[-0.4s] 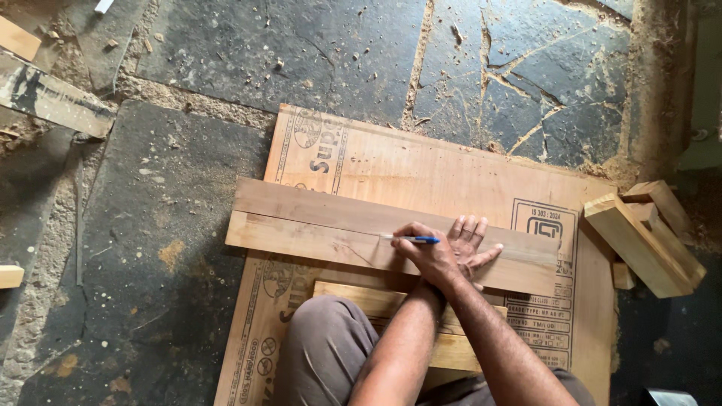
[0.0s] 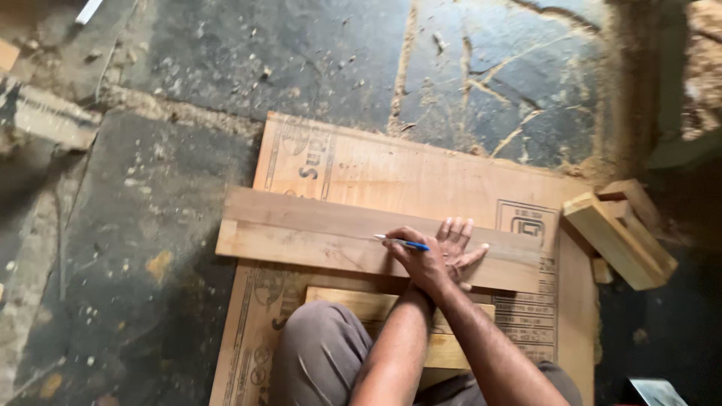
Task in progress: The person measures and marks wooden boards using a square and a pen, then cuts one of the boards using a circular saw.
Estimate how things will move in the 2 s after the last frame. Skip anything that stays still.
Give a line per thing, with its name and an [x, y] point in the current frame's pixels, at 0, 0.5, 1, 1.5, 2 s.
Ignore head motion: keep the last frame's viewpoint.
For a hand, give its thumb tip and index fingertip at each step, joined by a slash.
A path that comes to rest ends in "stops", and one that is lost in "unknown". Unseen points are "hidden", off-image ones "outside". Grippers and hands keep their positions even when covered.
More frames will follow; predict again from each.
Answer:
blue and white pen: [404, 242] outside [547, 312] [530, 297] [587, 294]
long light wooden board: [375, 256] [375, 256] [375, 256] [408, 261] hidden
long darker wooden board: [378, 223] [378, 223] [378, 223] [378, 223] [414, 224]
left hand: [464, 292]/[484, 246] [498, 304]/[518, 255] [485, 271]/[477, 227] [218, 183]/[205, 217] [237, 137]/[232, 178]
right hand: [393, 245]/[398, 235] [532, 398]/[526, 385] [538, 300]/[544, 296] [522, 285]/[528, 278] [581, 280]/[585, 270]

